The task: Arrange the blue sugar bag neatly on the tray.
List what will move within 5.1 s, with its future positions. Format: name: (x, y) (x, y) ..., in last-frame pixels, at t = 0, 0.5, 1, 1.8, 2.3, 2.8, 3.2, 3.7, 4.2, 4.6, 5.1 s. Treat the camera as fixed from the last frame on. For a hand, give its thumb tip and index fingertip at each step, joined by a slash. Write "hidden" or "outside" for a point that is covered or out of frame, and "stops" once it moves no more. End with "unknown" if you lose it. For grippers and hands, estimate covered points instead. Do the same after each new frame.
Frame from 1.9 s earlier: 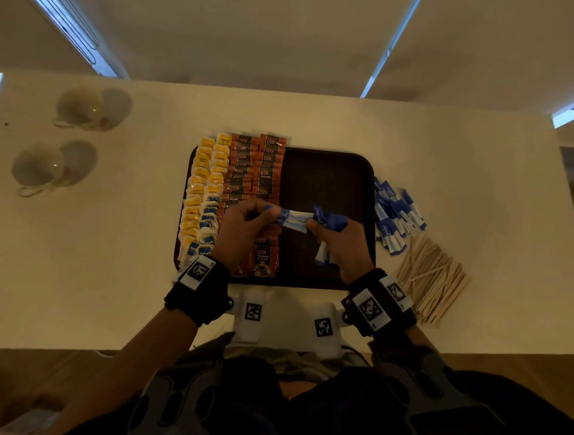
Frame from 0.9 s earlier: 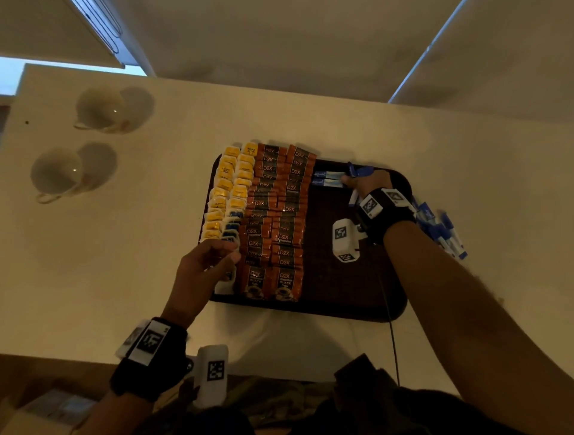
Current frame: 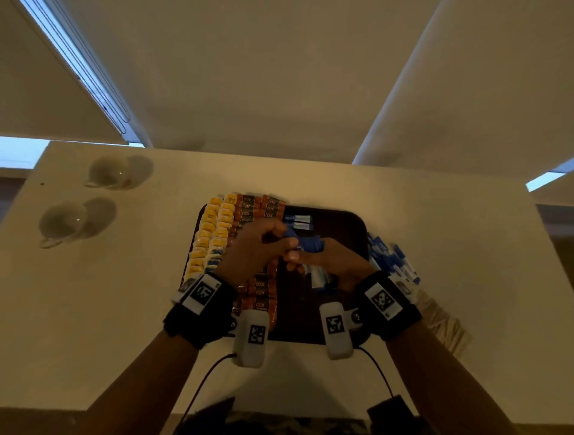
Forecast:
bunch of blue sugar sachets: (311, 248) (320, 250) (333, 253) (335, 266) (329, 269) (323, 264) (330, 240) (324, 228) (310, 243) (312, 268) (307, 264)
pair of blue sugar sachets: hidden (298, 275) (292, 270) (289, 260) (291, 256) (289, 251) (301, 241) (295, 231) stops
left hand: (294, 239)/(295, 240) (300, 247)/(304, 239) (290, 242)/(291, 246) (276, 237)/(279, 240) (279, 240)/(277, 239) (277, 245)/(276, 242) (237, 258)/(233, 252) (235, 261)/(231, 253) (250, 246)/(253, 242) (274, 250)/(278, 251) (273, 256)/(276, 254)
right hand: (289, 255)/(288, 257) (303, 261)/(305, 261) (310, 252)/(305, 254) (313, 266)/(309, 263) (305, 269)/(314, 276) (304, 269)/(318, 268) (312, 249)/(323, 248) (310, 235)/(316, 234) (291, 249)/(291, 249) (291, 265)/(287, 269) (309, 233)/(285, 252)

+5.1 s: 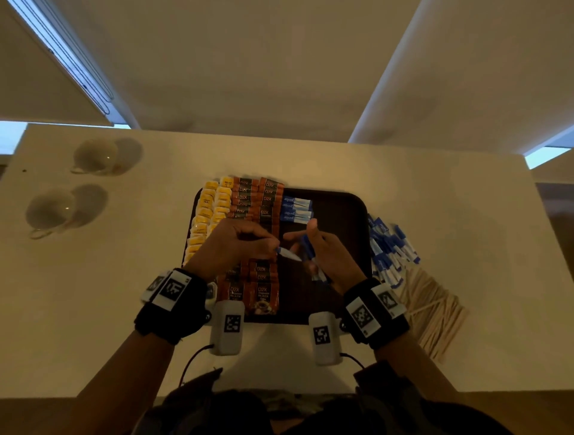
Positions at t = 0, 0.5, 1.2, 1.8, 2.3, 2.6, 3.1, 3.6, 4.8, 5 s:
bunch of blue sugar sachets: (309, 250) (313, 254) (317, 258) (324, 261) (341, 235) (332, 227) (330, 225) (302, 256) (321, 261) (318, 263)
pair of blue sugar sachets: (288, 254) (287, 277) (281, 249) (283, 254) (304, 233) (297, 230) stops
left hand: (275, 243)/(277, 240) (289, 256)/(291, 245) (267, 238)/(268, 232) (268, 249)/(270, 240) (247, 248)/(243, 234) (235, 254)/(230, 241) (245, 258)/(240, 244) (298, 252)/(299, 245) (276, 265)/(280, 257) (277, 261)/(280, 255)
right hand: (311, 219)/(286, 238) (288, 233)/(275, 251) (290, 255)/(290, 255) (298, 259)/(300, 258) (320, 237)/(323, 239) (310, 233)/(313, 236) (308, 229)/(315, 236) (276, 272)/(270, 250) (304, 264)/(296, 256) (299, 266)/(295, 260)

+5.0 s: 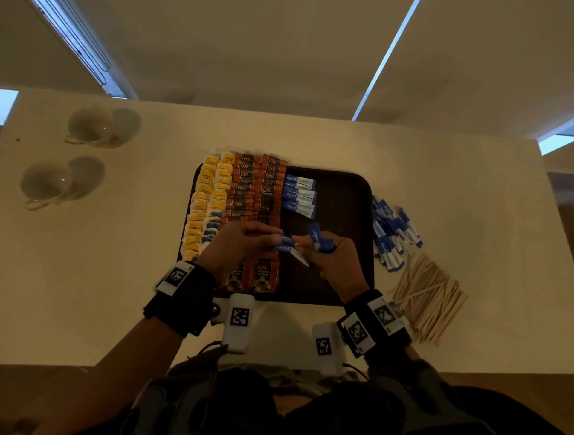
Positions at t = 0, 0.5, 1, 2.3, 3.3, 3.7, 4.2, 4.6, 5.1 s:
bunch of blue sugar sachets: (321, 241) (328, 250) (334, 251) (325, 208) (299, 249) (310, 258) (281, 274) (268, 258) (278, 259)
pair of blue sugar sachets: (293, 250) (292, 240) (295, 238) (298, 216) stops
blue sugar sachet: hidden hidden hidden hidden hidden (278, 255) (273, 263) (270, 269) (278, 270)
left hand: (279, 237)/(282, 232) (277, 234)/(276, 229) (277, 229)/(277, 227) (254, 232)/(252, 226) (288, 235)/(289, 237) (269, 234)/(272, 230) (272, 248)/(273, 246) (259, 245)/(261, 247) (266, 248)/(268, 247)
right hand: (301, 244)/(297, 238) (313, 239)/(309, 239) (314, 244)/(313, 244) (307, 210)/(317, 219) (275, 264)/(283, 262) (324, 212)/(281, 236) (276, 210)/(259, 221) (273, 255)/(267, 256) (282, 257)/(280, 260)

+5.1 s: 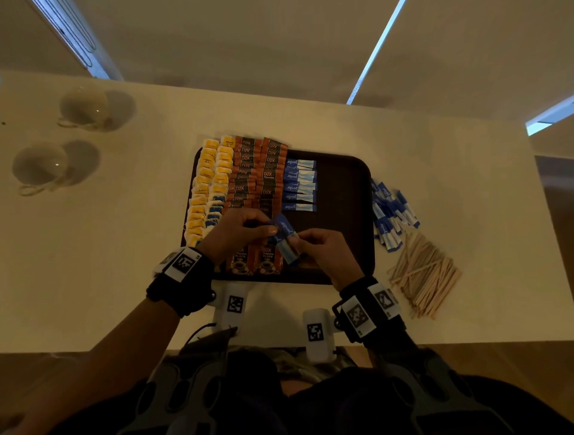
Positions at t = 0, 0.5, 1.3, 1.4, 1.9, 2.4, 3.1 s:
bunch of blue sugar sachets: (286, 238) (289, 244) (299, 226) (301, 225) (306, 219) (298, 220) (288, 213)
blue sugar sachet: (286, 248) (289, 254) (300, 231) (302, 229) (286, 229) (278, 234) (270, 233)
left hand: (274, 227)/(275, 227) (284, 227)/(285, 225) (286, 212)/(287, 214) (287, 212)/(287, 213) (273, 222)/(272, 221) (263, 228)/(262, 227) (255, 228)/(253, 227)
right hand: (291, 236)/(288, 239) (295, 243)/(293, 245) (315, 226)/(309, 227) (317, 226)/(313, 225) (322, 218)/(322, 217) (309, 211)/(318, 210) (296, 218)/(295, 213)

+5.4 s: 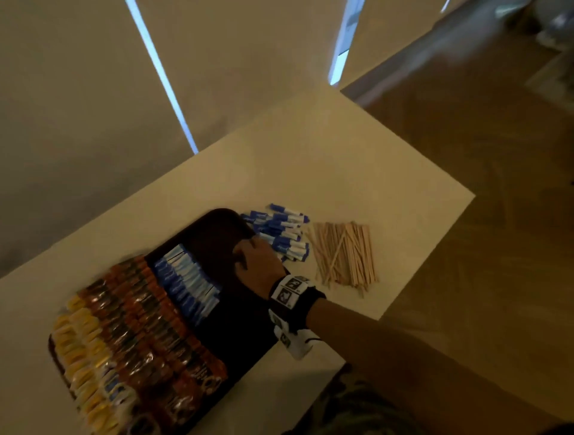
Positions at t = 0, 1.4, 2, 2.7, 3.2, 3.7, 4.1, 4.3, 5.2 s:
large bunch of blue sugar sachets: (278, 231) hidden (146, 305) (107, 339) (92, 347) (73, 372) (125, 364) (156, 353) (237, 287)
pair of blue sugar sachets: hidden hidden hidden hidden hidden outside outside outside (201, 344)

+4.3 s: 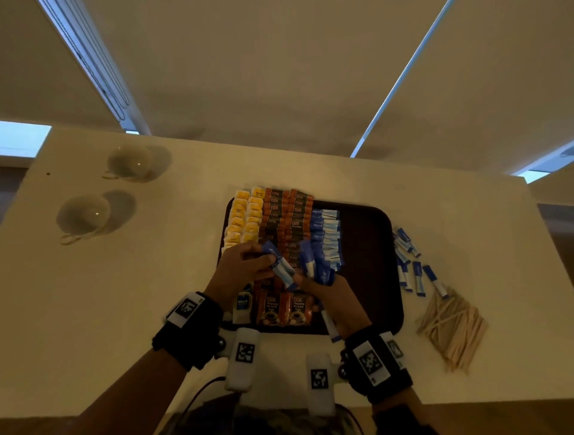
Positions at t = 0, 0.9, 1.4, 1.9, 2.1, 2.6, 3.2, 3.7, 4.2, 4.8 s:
large bunch of blue sugar sachets: (318, 265) (364, 273) (350, 265) (357, 268) (353, 273) (362, 281) (374, 274) (367, 279) (401, 278) (375, 279)
pair of blue sugar sachets: (281, 265) (361, 285) (349, 277) (350, 280) (350, 280) (350, 280) (350, 280) (350, 280) (350, 280) hidden
few blue sugar sachets: hidden hidden hidden hidden hidden (331, 268) (335, 278) (340, 274) (337, 270) (342, 273)
left hand: (272, 255)/(274, 254) (302, 277)/(300, 272) (288, 286)/(288, 282) (293, 286)/(293, 281) (317, 275)/(315, 269) (319, 257)/(325, 256) (320, 264)/(328, 273) (330, 265)/(330, 270) (319, 261)/(325, 262) (329, 266)/(335, 267)
right hand: (296, 276)/(297, 277) (350, 289)/(359, 290) (337, 281)/(350, 282) (343, 280)/(361, 287) (338, 288)/(337, 287) (348, 280)/(334, 288) (359, 269)/(356, 272) (353, 273)/(343, 280) (388, 270)/(389, 279) (358, 273)/(357, 279)

